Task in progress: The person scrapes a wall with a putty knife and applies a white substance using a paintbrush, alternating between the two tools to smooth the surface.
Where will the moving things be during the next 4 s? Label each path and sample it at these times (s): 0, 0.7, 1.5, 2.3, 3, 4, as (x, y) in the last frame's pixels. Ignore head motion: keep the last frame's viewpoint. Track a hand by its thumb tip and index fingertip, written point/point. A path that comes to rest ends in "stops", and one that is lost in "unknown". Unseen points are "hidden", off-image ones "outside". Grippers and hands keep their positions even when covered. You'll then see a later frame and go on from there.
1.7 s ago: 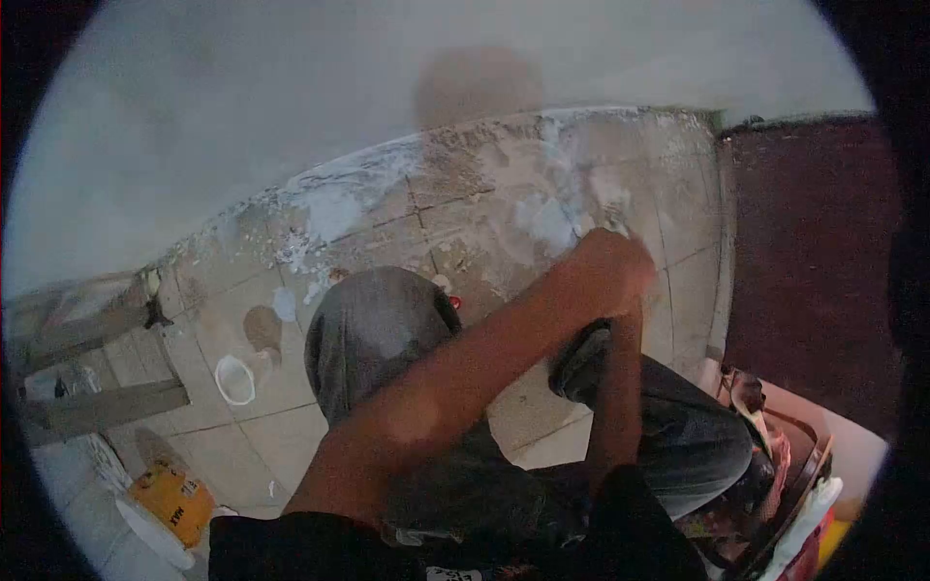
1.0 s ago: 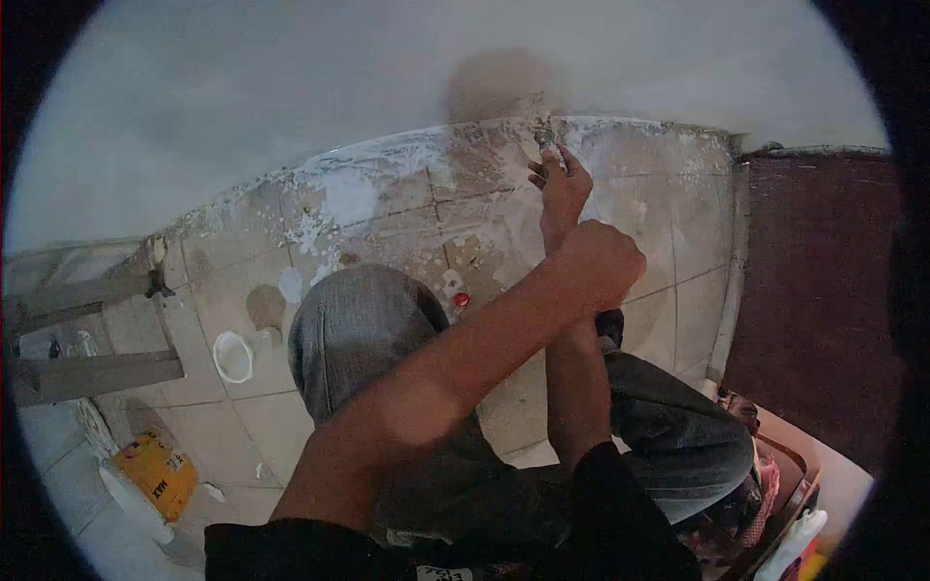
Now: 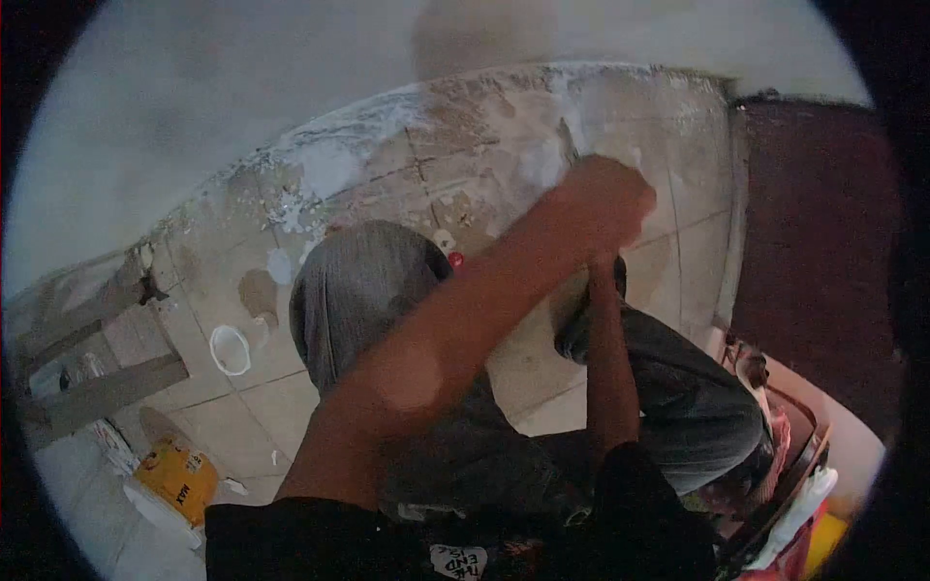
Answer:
metal putty knife: (570, 148) (587, 255) (573, 282) (561, 291) (583, 260) (584, 255)
left hand: (620, 225)/(619, 214) (649, 157)/(640, 137) (650, 178)/(630, 156) (640, 196)/(636, 168) (648, 200)/(630, 173) (646, 214)/(629, 185)
right hand: (589, 196)/(600, 184) (583, 290)/(587, 272) (583, 293)/(579, 288) (562, 310)/(557, 319) (593, 269)/(614, 267) (596, 250)/(609, 251)

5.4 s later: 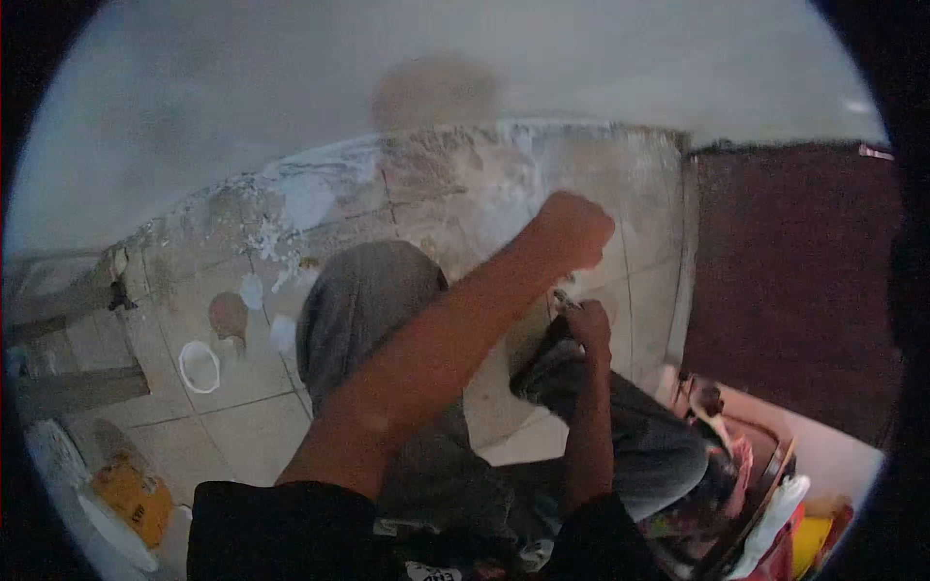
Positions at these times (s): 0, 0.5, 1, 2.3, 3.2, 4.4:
metal putty knife: (559, 298) (469, 178) (435, 155) (452, 177) (443, 176) (438, 149)
left hand: (585, 246)/(583, 236) (598, 250)/(590, 238) (564, 251)/(559, 242) (568, 251)/(565, 245) (556, 251)/(553, 243) (564, 249)/(562, 244)
right hand: (561, 301)/(581, 300) (476, 183)/(478, 199) (444, 154)/(444, 167) (468, 179)/(464, 188) (457, 181)/(456, 184) (451, 149)/(445, 154)

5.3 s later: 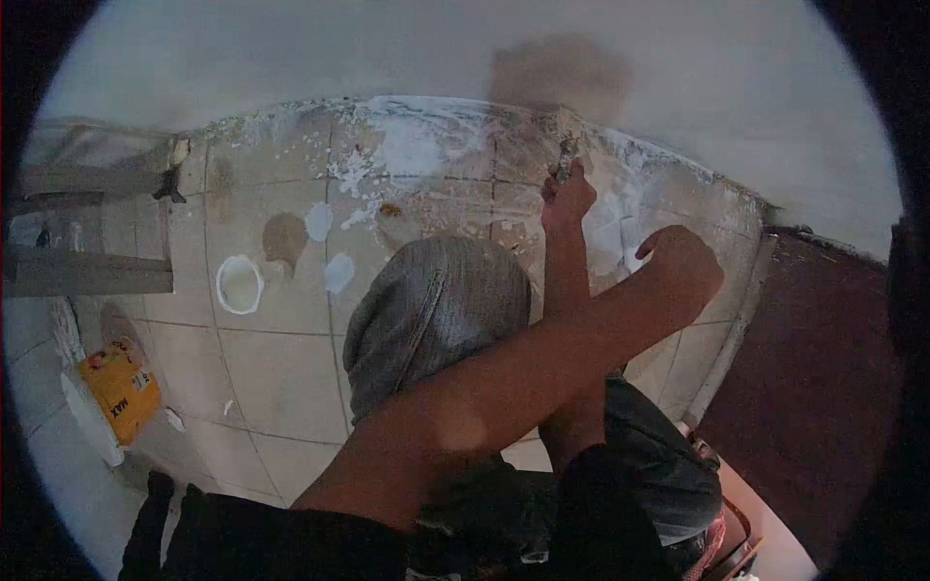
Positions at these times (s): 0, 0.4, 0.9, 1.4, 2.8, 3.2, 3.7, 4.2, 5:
metal putty knife: (568, 147) (568, 146) (572, 118) (585, 182) (616, 344) (600, 342) (570, 347) (573, 347) (583, 345)
left hand: (675, 292)/(675, 289) (670, 309)/(680, 290) (675, 287)/(674, 280) (679, 300)/(679, 295) (716, 286)/(708, 264) (704, 282)/(700, 257) (707, 296)/(703, 272) (702, 293)/(696, 269) (698, 289)/(692, 262)
right hand: (580, 154)/(567, 163) (580, 152)/(566, 158) (578, 122)/(572, 130) (600, 194)/(589, 194) (617, 360)/(622, 363) (589, 369)/(606, 358) (575, 367)/(585, 360) (577, 359)/(569, 364) (570, 373)/(584, 359)

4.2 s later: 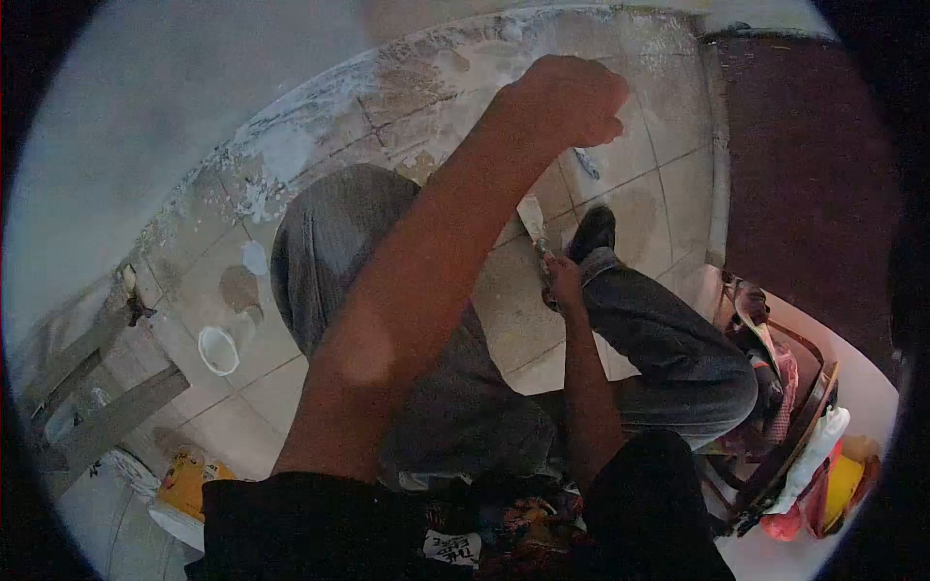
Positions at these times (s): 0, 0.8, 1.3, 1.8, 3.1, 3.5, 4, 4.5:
metal putty knife: (539, 241) (547, 235) (514, 263) (514, 265) (533, 244) (555, 227) (560, 218) (545, 233)
right hand: (547, 251)/(545, 259) (547, 268)/(555, 248) (507, 269)/(522, 252) (505, 270)/(521, 262) (536, 243)/(526, 253) (550, 233)/(541, 252) (562, 236)/(554, 245) (540, 227)/(544, 234)

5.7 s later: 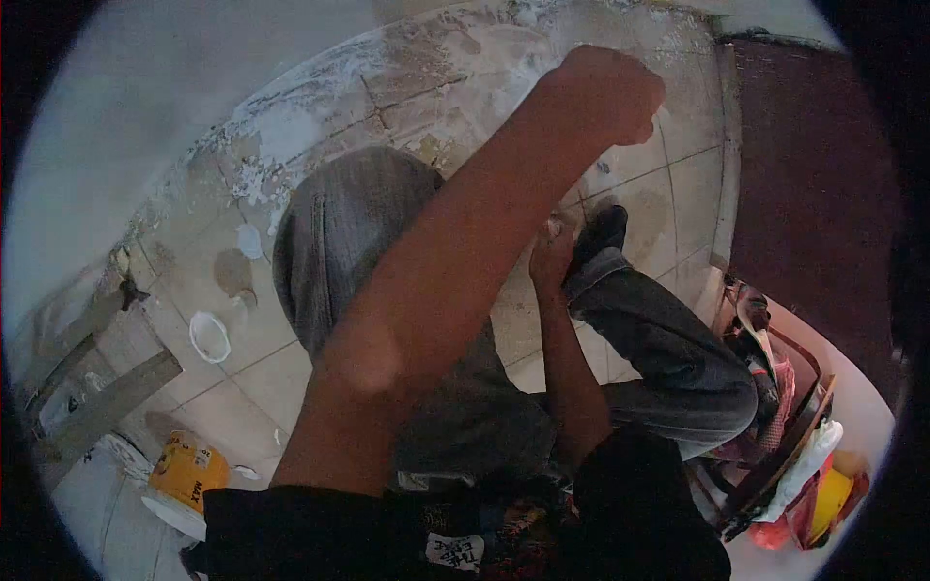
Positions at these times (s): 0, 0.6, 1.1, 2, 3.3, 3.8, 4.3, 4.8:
metal putty knife: (555, 222) (551, 227) (630, 175) (529, 4) (534, 2) outside outside outside
left hand: (644, 127)/(625, 99) (649, 140)/(634, 113) (663, 127)/(644, 98) (598, 196)/(565, 168) (573, 179)/(535, 157) (575, 181)/(544, 157) (574, 184)/(545, 160) (524, 162)/(491, 141)
right hand: (544, 218)/(556, 210) (537, 253)/(553, 244) (623, 199)/(645, 188) (544, 19)/(553, 18) (554, 14)/(557, 10) (551, 6)/(558, 7) (530, 7)/(537, 1) outside

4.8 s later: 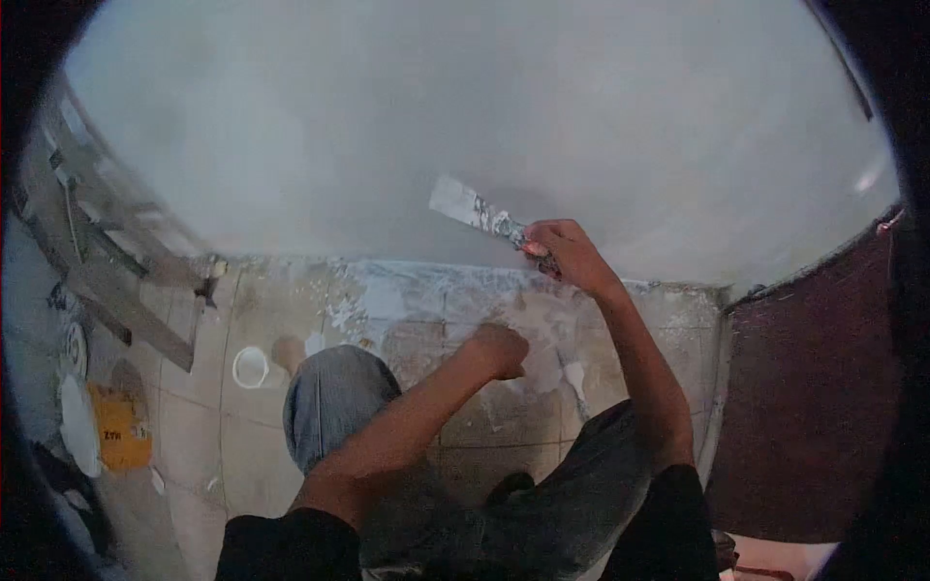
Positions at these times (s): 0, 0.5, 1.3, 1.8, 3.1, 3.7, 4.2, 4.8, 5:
metal putty knife: (491, 219) (636, 189) (623, 185) (626, 182) (625, 181) (624, 184) (750, 115) (751, 106) (753, 106)
left hand: (518, 371)/(504, 354) (510, 362)/(492, 342) (520, 352)/(515, 335) (501, 351)/(489, 334) (499, 355)/(489, 333) unknown
right hand: (533, 225)/(532, 244) (646, 221)/(627, 229) (630, 218)/(620, 234) (626, 216)/(615, 226) (623, 218)/(613, 227) (627, 217)/(614, 226) (741, 153)/(724, 156) (746, 141)/(722, 149) (746, 144)/(725, 151)

